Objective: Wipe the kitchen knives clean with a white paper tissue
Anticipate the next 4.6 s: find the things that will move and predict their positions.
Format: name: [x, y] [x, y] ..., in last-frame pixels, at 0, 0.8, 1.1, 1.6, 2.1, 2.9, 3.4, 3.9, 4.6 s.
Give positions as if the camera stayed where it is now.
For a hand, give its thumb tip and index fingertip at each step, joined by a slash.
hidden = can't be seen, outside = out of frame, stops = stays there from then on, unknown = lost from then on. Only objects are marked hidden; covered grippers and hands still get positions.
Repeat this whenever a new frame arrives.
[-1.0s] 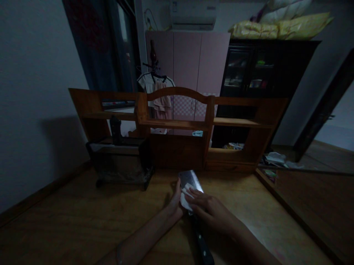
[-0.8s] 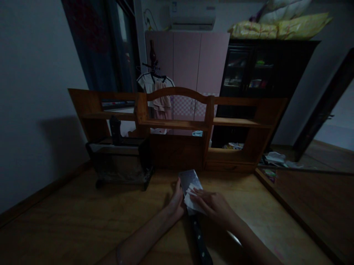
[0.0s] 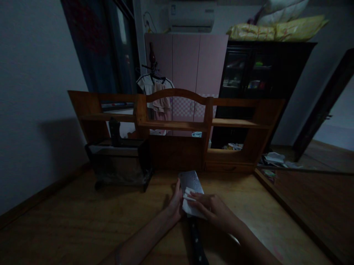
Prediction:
white paper tissue: [191, 203] [193, 211] [206, 214] [188, 208] [207, 212] [195, 213] [207, 214] [209, 191] [188, 194]
right hand: [196, 204]/[187, 201] [198, 204]/[189, 209] [207, 193]/[203, 213] [194, 210]/[183, 208] [208, 192]/[204, 210] [199, 199]/[190, 213] [207, 189]/[205, 216] [219, 181]/[208, 190] [192, 210]/[184, 192]

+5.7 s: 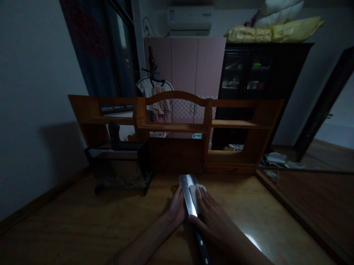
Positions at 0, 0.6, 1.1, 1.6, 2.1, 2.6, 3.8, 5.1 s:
white paper tissue: [197, 195] [188, 201] [201, 199] [200, 202] [191, 204] [192, 213] [191, 211] [191, 199]
left hand: [185, 183]/[197, 184] [183, 183]/[195, 192] [185, 183]/[198, 186] [185, 183]/[197, 186] [185, 183]/[196, 186] [183, 182]/[198, 187] [182, 183]/[198, 189] [182, 183]/[195, 189]
right hand: [193, 220]/[194, 191] [191, 223]/[185, 202] [196, 209]/[198, 207] [193, 219]/[193, 214] [191, 224]/[187, 207] [203, 203]/[194, 218] [203, 199]/[193, 215] [200, 203]/[191, 200]

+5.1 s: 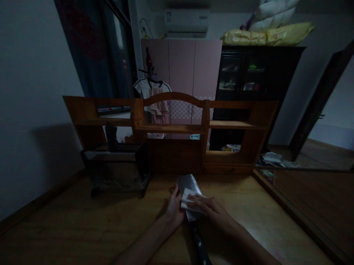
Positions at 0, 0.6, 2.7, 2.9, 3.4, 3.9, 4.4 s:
steel cleaver with black handle: [192, 206] [193, 208] hidden [191, 220] [192, 222] [191, 220] [190, 218]
white paper tissue: [190, 200] [193, 187] [192, 204] [196, 192] [198, 185] [196, 188] [190, 199]
right hand: [199, 204]/[189, 201] [197, 204]/[190, 189] [206, 195]/[191, 205] [201, 200]/[191, 192] [201, 197]/[197, 182] [198, 204]/[192, 188] [200, 203]/[188, 200]

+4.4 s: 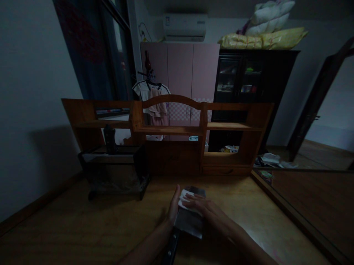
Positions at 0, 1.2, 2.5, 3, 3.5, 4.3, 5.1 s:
white paper tissue: [188, 200] [195, 189] [195, 188] [201, 188] [201, 186] [192, 196] [191, 199]
left hand: [182, 183]/[197, 195] [187, 186]/[202, 202] [190, 188]/[204, 199] [189, 187]/[200, 203] [188, 186]/[198, 204] [186, 187]/[198, 194] [186, 189]/[195, 194]
right hand: [198, 205]/[186, 202] [200, 200]/[192, 188] [199, 203]/[193, 187] [204, 201]/[199, 180] [202, 199]/[200, 179] [198, 203]/[190, 193] [194, 212]/[185, 196]

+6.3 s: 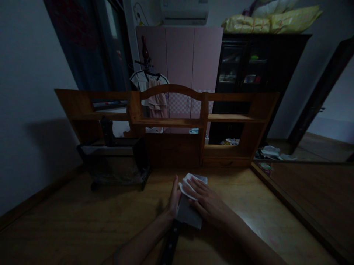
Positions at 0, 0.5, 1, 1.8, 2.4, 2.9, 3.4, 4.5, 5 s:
steel cleaver with black handle: [188, 210] [189, 211] [189, 212] [189, 212] [188, 211] [188, 208] [188, 206] [192, 201] [194, 201]
white paper tissue: [189, 186] [194, 183] [197, 184] [198, 185] [197, 184] [192, 197] [200, 177] [197, 177] [207, 169]
right hand: [193, 203]/[185, 186] [193, 202]/[186, 184] [191, 202]/[184, 184] [192, 200]/[186, 184] [195, 198]/[188, 183] [199, 204]/[186, 208] [203, 187]/[195, 178] [201, 187]/[197, 173] [210, 180]/[207, 166]

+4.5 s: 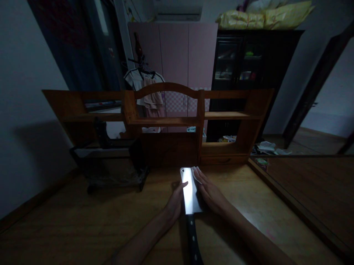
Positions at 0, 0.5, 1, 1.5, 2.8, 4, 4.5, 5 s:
steel cleaver with black handle: [191, 200] [192, 200] [195, 200] [197, 201] [199, 204] [197, 203] [194, 197] [190, 196]
white paper tissue: [195, 176] [205, 168] [204, 167] hidden [195, 176] [195, 181] [199, 176] [190, 182]
left hand: [189, 183]/[195, 179] [195, 198]/[194, 179] [197, 198]/[195, 179] [198, 198]/[194, 181] [200, 206]/[198, 183] [198, 203]/[198, 184] [189, 185]/[195, 180] [181, 177]/[194, 177]
right hand: [199, 185]/[195, 171] [208, 178]/[205, 165] [207, 179]/[204, 164] unknown

